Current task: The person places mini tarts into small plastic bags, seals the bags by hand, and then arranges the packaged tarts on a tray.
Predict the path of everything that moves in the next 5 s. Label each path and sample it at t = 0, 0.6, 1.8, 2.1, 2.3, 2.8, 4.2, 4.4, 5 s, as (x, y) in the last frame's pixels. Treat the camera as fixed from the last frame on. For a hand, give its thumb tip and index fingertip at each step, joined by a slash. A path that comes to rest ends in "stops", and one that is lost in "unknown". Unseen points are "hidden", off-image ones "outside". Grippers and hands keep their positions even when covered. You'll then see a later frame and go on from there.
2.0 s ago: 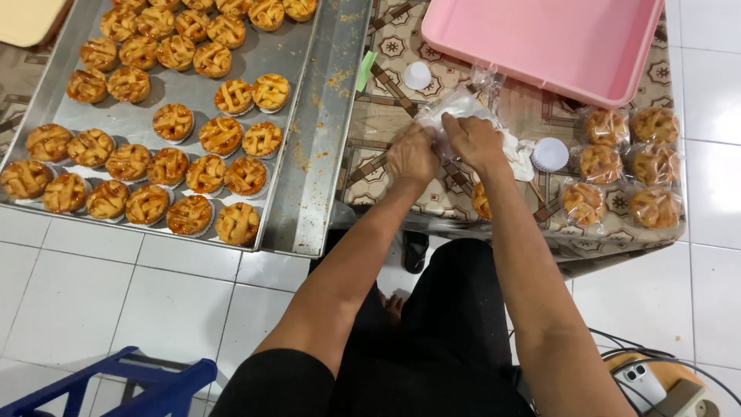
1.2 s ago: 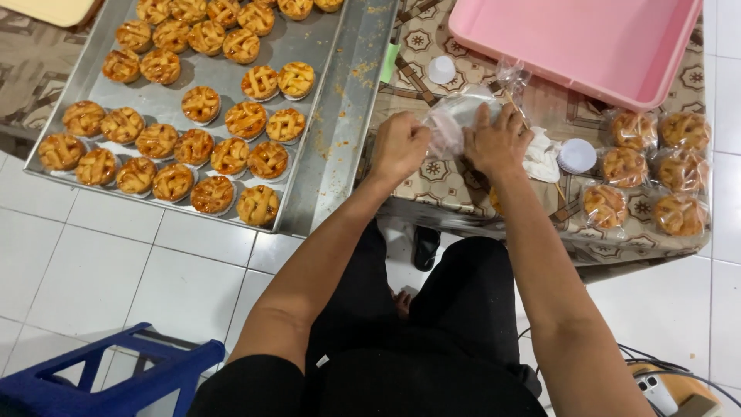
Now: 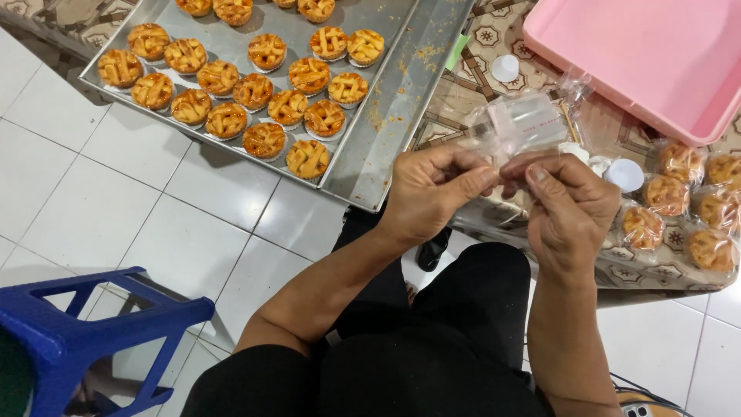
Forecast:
small clear plastic bag: (498, 168) (510, 191) (514, 205) (515, 205) (517, 218) (497, 205) (454, 186) (449, 188) (461, 190)
left hand: (495, 176)/(492, 177) (502, 197)/(472, 211) (481, 207)/(480, 210) (485, 208)/(474, 215) (491, 208)/(460, 228) (486, 227)/(490, 225) (460, 185)/(447, 112) (440, 157)/(448, 124) (453, 157)/(457, 131)
right hand: (529, 170)/(519, 170) (529, 198)/(542, 181) (508, 220)/(523, 204) (498, 232)/(518, 217) (489, 230)/(515, 231) (498, 204)/(484, 201) (423, 247)/(415, 188) (430, 250)/(412, 194) (433, 242)/(445, 178)

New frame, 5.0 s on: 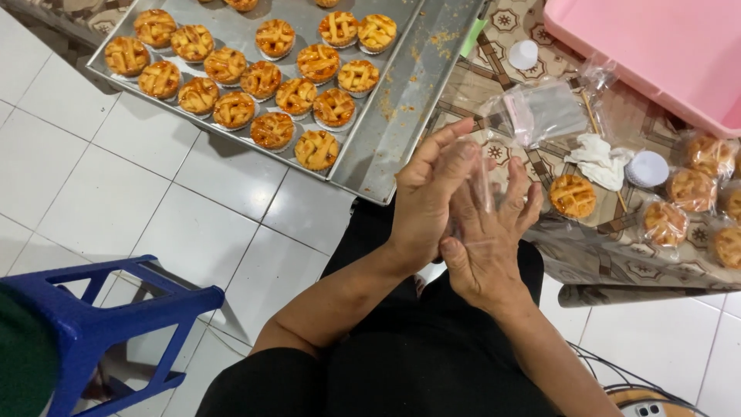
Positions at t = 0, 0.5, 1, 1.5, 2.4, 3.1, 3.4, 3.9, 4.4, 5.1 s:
small clear plastic bag: (477, 185) (481, 196) (510, 197) (534, 210) (530, 186) (550, 187) (555, 187) (557, 182) (559, 179) (582, 179)
mini lattice tart in paper cup: (572, 196) (572, 196) (572, 196) (576, 191) (621, 207) (615, 240) (629, 246) (644, 248) (669, 257) (663, 233)
left hand: (470, 151)/(474, 123) (488, 160)/(485, 146) (525, 167)/(522, 161) (557, 180)/(548, 179) (536, 141)/(534, 148) (537, 127)/(555, 139) (521, 125)/(561, 130) (513, 126)/(560, 113) (512, 122)/(569, 107) (541, 136)/(574, 116)
right hand: (447, 238)/(460, 172) (465, 246)/(472, 191) (613, 204)/(615, 193) (570, 197)/(571, 199) (611, 234)/(640, 213) (584, 274)/(620, 268) (594, 279)/(633, 273) (599, 273)/(649, 275) (615, 272)/(677, 282) (612, 260)/(662, 260)

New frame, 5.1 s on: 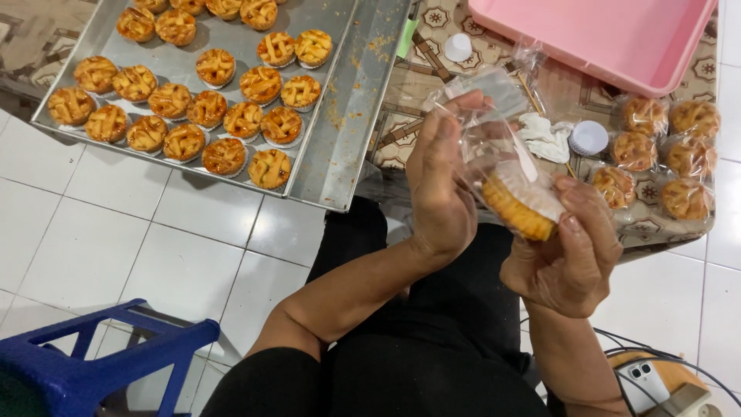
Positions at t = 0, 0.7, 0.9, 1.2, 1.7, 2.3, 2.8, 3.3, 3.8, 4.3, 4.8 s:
small clear plastic bag: (492, 160) (491, 172) (473, 184) (461, 186) (464, 223) (470, 221) (478, 265) (475, 308) (473, 314) (471, 321) (471, 324)
mini lattice tart in paper cup: (521, 200) (519, 182) (499, 187) (482, 186) (491, 209) (479, 203) (484, 252) (483, 299) (480, 305) (478, 311) (478, 315)
left hand: (449, 125)/(482, 102) (453, 193)/(476, 132) (452, 205)/(463, 158) (456, 201)/(453, 168) (422, 168)/(469, 196) (456, 191)/(458, 177) (468, 230)/(470, 229) (479, 282)/(479, 280) (475, 287)/(476, 287) (475, 290)/(472, 295) (476, 294)/(472, 299)
right hand: (530, 231)/(567, 224) (542, 201)/(575, 171) (522, 198)/(544, 170) (506, 190)/(517, 169) (521, 218)/(514, 181) (518, 208)/(520, 179) (515, 241)/(513, 239) (509, 284)/(506, 286) (503, 299)/(503, 301) (512, 299)/(505, 300) (507, 310)/(502, 316)

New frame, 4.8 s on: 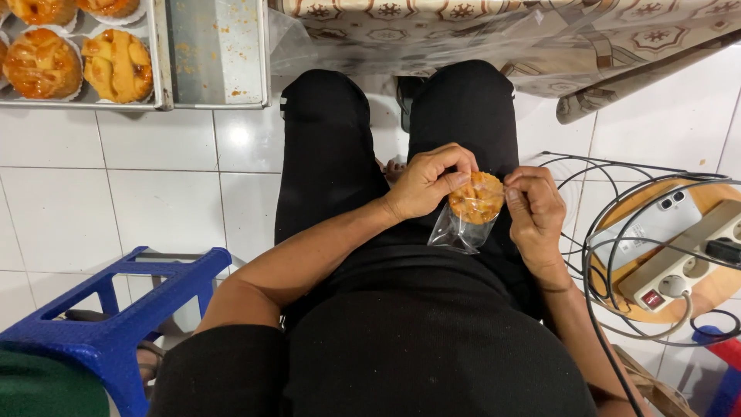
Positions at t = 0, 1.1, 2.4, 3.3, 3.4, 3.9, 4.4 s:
small clear plastic bag: (469, 211) (474, 216) (470, 219) (475, 224) (473, 224) (473, 225) (486, 226)
mini lattice tart in paper cup: (476, 198) (476, 203) (476, 210) (478, 215) (477, 215) (477, 218) (490, 220)
left hand: (471, 175)/(466, 181) (468, 175)/(471, 178) (481, 170)/(473, 177) (476, 189)/(485, 171) (477, 192)/(482, 181) (476, 197)/(473, 198) (491, 187)/(477, 193)
right hand: (513, 183)/(506, 191) (512, 184)/(505, 190) (524, 162)/(512, 179) (512, 190)/(505, 197) (512, 188)/(505, 195) (502, 200)/(500, 203) (521, 189)/(520, 199)

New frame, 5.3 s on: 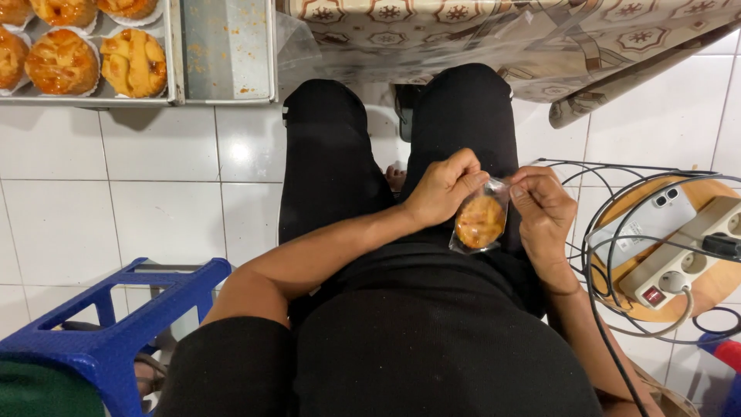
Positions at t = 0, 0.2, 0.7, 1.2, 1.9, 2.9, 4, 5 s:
small clear plastic bag: (480, 217) (490, 183) (465, 171) (466, 168) (466, 167) (501, 162) (510, 146) (472, 201)
mini lattice tart in paper cup: (479, 221) (484, 185) (464, 181) (466, 177) (460, 176) (487, 169) (496, 157) (465, 212)
left hand: (487, 175)/(477, 181) (485, 199)/(477, 161) (464, 165)/(483, 159) (438, 130)/(488, 148) (447, 153)/(478, 133) (468, 142)/(493, 129) (459, 128)/(467, 127) (471, 175)/(471, 187)
right hand: (514, 181)/(512, 192) (526, 171)/(525, 182) (543, 147)/(539, 138) (460, 196)/(474, 124) (479, 199)/(479, 129) (501, 202)/(516, 130) (492, 190)/(533, 128) (506, 158)/(504, 168)

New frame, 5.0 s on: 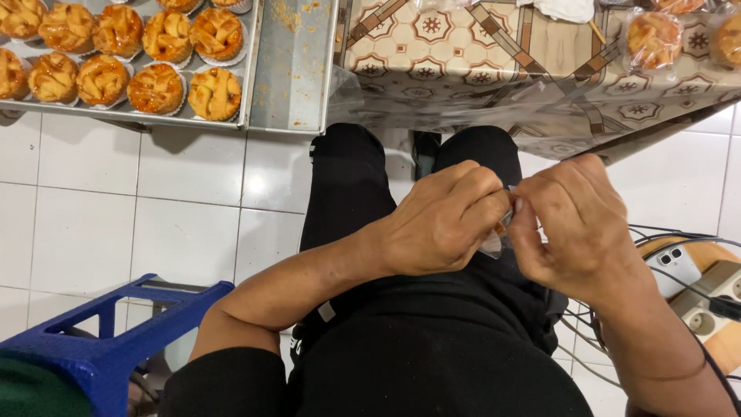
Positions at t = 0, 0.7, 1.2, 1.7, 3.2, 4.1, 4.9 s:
small clear plastic bag: (498, 226) (510, 224) (508, 204) (498, 209) (522, 175) (499, 200) (510, 216)
mini lattice tart in paper cup: (491, 235) (493, 234) hidden hidden hidden (498, 205) (510, 216)
left hand: (498, 204)/(498, 213) (497, 211)/(493, 215) (493, 188)/(488, 198) (487, 195)/(477, 208) (557, 207)/(549, 194) (489, 171)/(493, 172) (498, 215)/(494, 213)
right hand: (527, 192)/(526, 200) (557, 189)/(544, 189) (511, 188)/(509, 188) (525, 201)/(521, 201) (529, 203)/(505, 179) (530, 191)/(525, 196) (536, 215)/(525, 224)

